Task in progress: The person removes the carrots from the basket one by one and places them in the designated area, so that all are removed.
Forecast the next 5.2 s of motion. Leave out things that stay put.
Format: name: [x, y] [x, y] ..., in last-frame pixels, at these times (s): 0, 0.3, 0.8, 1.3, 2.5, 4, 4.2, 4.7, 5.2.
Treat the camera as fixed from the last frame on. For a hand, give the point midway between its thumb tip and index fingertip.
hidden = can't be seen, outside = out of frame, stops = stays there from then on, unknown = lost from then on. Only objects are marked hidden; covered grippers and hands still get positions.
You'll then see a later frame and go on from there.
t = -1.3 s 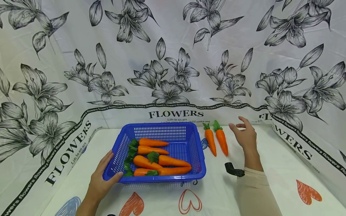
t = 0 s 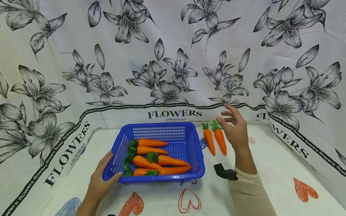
right hand: [219, 111] [212, 109] [202, 104] [188, 102] [158, 119] [153, 157] [154, 158] [158, 161] [161, 161]

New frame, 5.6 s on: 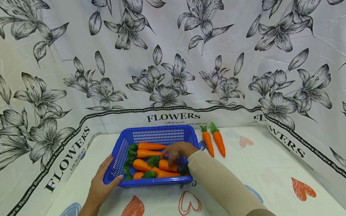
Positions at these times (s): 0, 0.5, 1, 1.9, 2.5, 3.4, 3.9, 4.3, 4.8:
orange toy carrot with green leaves: [169, 166] [170, 164] [168, 155] [165, 143] [163, 138] [171, 132] [180, 128] [188, 127] [195, 126]
right hand: [161, 165] [160, 163] [158, 154] [154, 140] [154, 133] [165, 124] [175, 121] [184, 120] [193, 119]

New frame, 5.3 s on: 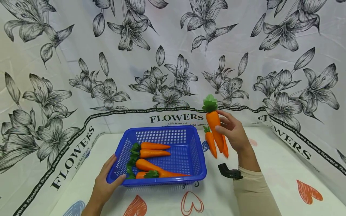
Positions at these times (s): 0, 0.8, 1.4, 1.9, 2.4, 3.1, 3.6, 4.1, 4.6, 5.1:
orange toy carrot with green leaves: [215, 127] [238, 125] [242, 125] [242, 126] [240, 127] [239, 130] [237, 133] [236, 136] [236, 138] [234, 139]
right hand: [213, 119] [240, 119] [244, 119] [243, 119] [241, 120] [238, 123] [237, 126] [236, 129] [234, 131] [232, 133]

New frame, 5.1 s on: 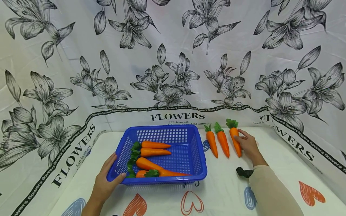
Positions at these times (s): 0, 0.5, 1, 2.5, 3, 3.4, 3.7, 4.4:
right hand: [234, 133] [233, 134] [233, 136] [243, 132] [248, 129] [250, 127] [250, 124] [246, 128]

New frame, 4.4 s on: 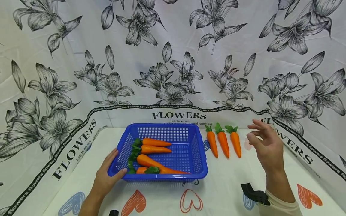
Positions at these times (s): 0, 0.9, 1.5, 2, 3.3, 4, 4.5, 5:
right hand: [249, 129] [214, 128] [187, 127] [171, 130] [156, 159] [156, 168] [159, 173] [160, 171]

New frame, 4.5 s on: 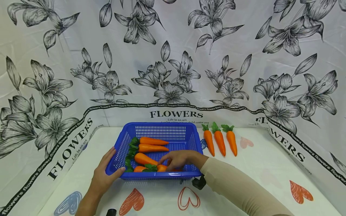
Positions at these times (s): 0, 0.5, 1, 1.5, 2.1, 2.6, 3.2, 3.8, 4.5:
orange toy carrot with green leaves: [168, 169] [167, 168] [165, 164] [166, 154] [170, 149] [176, 148] [186, 143] [196, 137] [209, 130]
right hand: [158, 171] [159, 169] [156, 162] [156, 150] [161, 142] [168, 141] [179, 133] [191, 126] [205, 119]

